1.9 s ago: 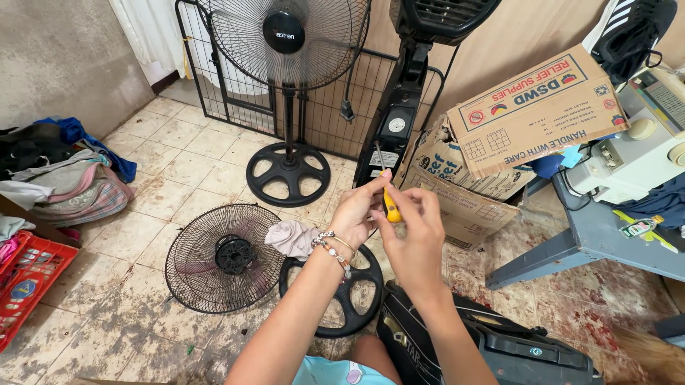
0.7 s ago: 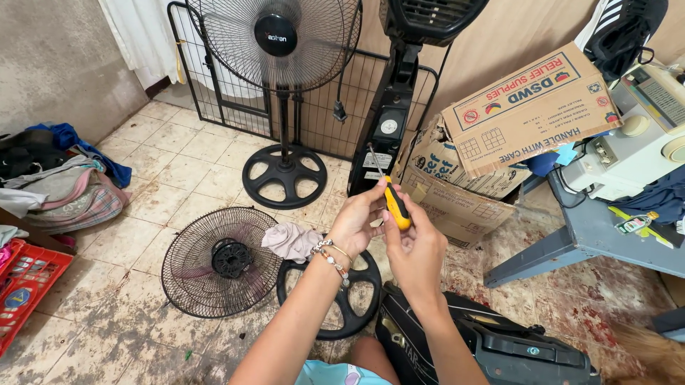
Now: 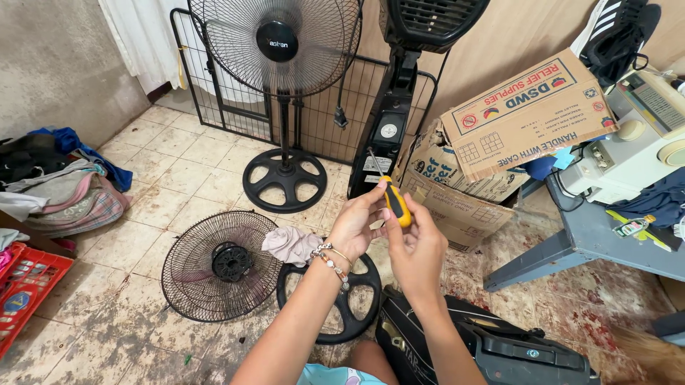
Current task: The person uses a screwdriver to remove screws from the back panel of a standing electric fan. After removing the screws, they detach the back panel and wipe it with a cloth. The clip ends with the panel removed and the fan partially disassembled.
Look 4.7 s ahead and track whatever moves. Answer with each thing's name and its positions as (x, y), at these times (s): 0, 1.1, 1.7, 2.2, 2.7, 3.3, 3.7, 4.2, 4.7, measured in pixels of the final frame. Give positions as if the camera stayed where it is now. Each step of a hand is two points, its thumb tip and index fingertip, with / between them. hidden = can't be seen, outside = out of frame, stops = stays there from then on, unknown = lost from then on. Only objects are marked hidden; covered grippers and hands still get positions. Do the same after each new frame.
yellow and black screwdriver: (390, 192) (387, 196) (387, 197) (388, 197) (389, 200) (385, 199) (382, 201) (372, 204) (370, 203)
left hand: (381, 183)/(389, 195) (384, 182)/(387, 194) (378, 181)/(390, 197) (378, 186)/(397, 196) (384, 186)/(388, 199) (379, 182)/(392, 193) (376, 188)/(386, 195) (369, 191)/(380, 195) (366, 192)/(379, 197)
right hand: (388, 214)/(404, 193) (384, 223)/(392, 196) (388, 226)/(394, 202) (388, 219)/(398, 204) (385, 228)/(398, 200) (385, 226)/(395, 201) (378, 227)/(391, 200) (384, 155)/(375, 164) (377, 151)/(373, 156)

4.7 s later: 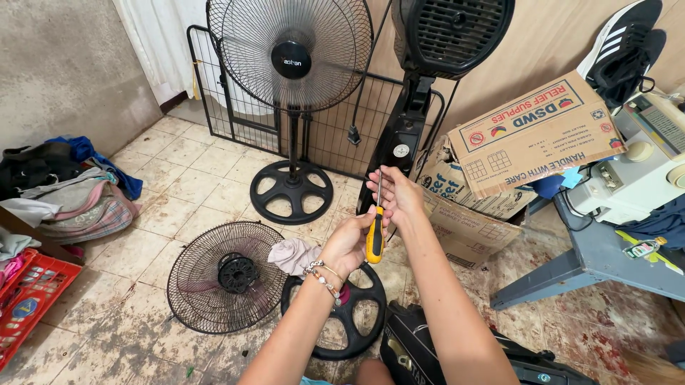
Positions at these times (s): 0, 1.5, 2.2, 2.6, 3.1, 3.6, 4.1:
yellow and black screwdriver: (377, 219) (442, 369) outside outside (423, 380) (386, 316) (380, 284)
small metal screw: (381, 170) (484, 321) outside outside hidden hidden hidden
left hand: (373, 208)/(386, 213) (454, 353)/(459, 371) outside outside (423, 347)/(435, 365) (391, 304)/(397, 291) (385, 280)/(387, 273)
right hand: (384, 167)/(381, 172) (488, 329)/(482, 328) outside outside outside (401, 341)/(381, 342) (386, 298)/(375, 302)

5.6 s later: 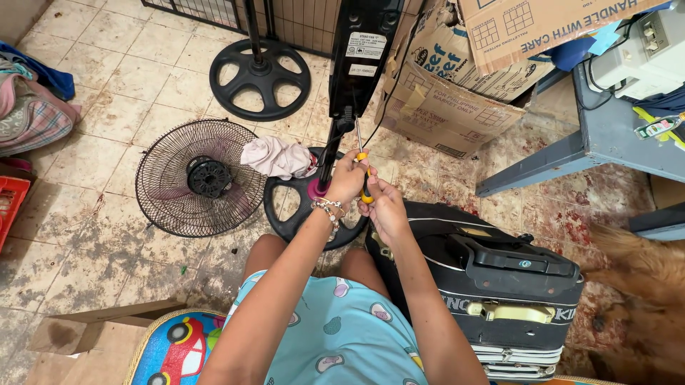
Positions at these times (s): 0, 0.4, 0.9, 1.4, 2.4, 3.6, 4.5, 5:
yellow and black screwdriver: (363, 168) (364, 167) (362, 167) (362, 165) (366, 161) (368, 148) (367, 155) (365, 164)
left hand: (367, 161)/(369, 151) (368, 160)/(370, 150) (367, 161)/(369, 150) (365, 159)/(362, 151) (371, 84)/(350, 62) (359, 109)/(314, 88) (374, 151)/(368, 164) (370, 152)/(371, 166)
right hand: (371, 175)/(362, 185) (371, 177)/(364, 185) (372, 175)/(362, 187) (370, 175)/(361, 183) (371, 152)/(356, 161) (369, 152)/(367, 161) (369, 167)/(376, 161) (379, 178)/(367, 181)

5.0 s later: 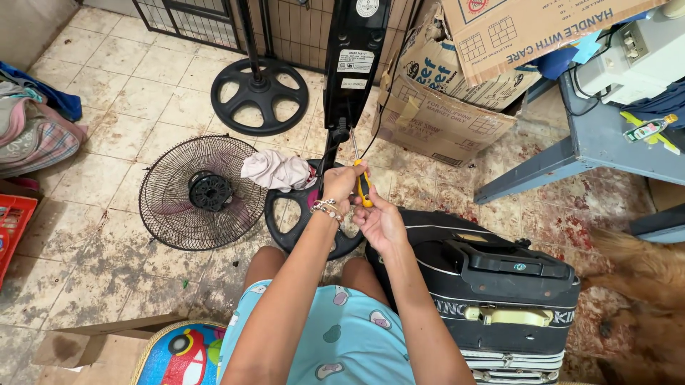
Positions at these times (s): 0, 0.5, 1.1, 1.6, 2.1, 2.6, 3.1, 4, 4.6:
right hand: (373, 186)/(362, 190) (360, 209)/(377, 189) (469, 376)/(476, 371) unknown

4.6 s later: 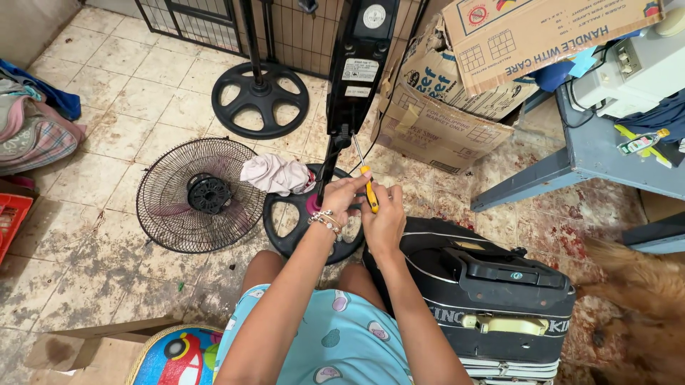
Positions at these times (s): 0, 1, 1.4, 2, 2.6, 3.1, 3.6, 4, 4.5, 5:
right hand: (365, 201)/(373, 185) (363, 203)/(371, 189) (376, 202)/(363, 207) (366, 207)/(377, 195) (368, 207)/(377, 195) (378, 202)/(368, 205) (361, 208)/(372, 199) (371, 205)/(362, 205) (357, 211)/(372, 195) (367, 206)/(368, 201)

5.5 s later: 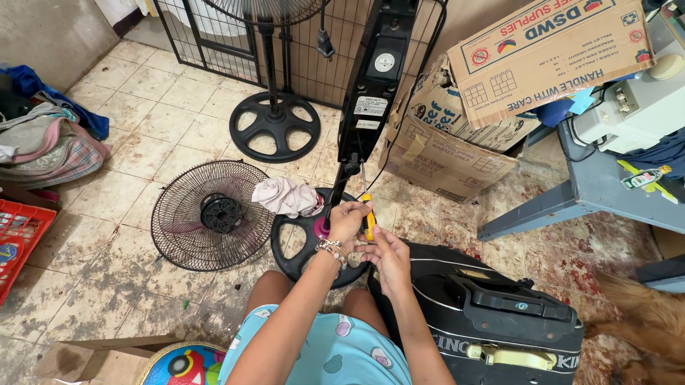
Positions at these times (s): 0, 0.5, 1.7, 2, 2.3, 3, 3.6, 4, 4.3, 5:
yellow and black screwdriver: (367, 205) (364, 204) (367, 205) (370, 205) (366, 207) (362, 212) (364, 217) (368, 221) (392, 252) (434, 317)
small metal screw: hidden hidden hidden hidden hidden (364, 174) (365, 173) (385, 182) (424, 220) (493, 331)
left hand: (370, 204)/(368, 208) (368, 203)/(365, 208) (370, 204)/(369, 212) (371, 206)/(371, 213) (369, 208)/(365, 211) (358, 213)/(364, 214) (361, 219)/(365, 217) (372, 223)/(371, 230) (403, 259)/(394, 266) (450, 325)/(435, 334)
right hand: (374, 228)/(367, 229) (363, 232)/(367, 226) (373, 228)/(375, 220) (369, 229)/(378, 220) (375, 221)/(380, 214) (364, 166)/(367, 166) (366, 167)/(372, 165) (388, 178)/(386, 174) (430, 219)/(427, 213) (494, 335)/(499, 327)

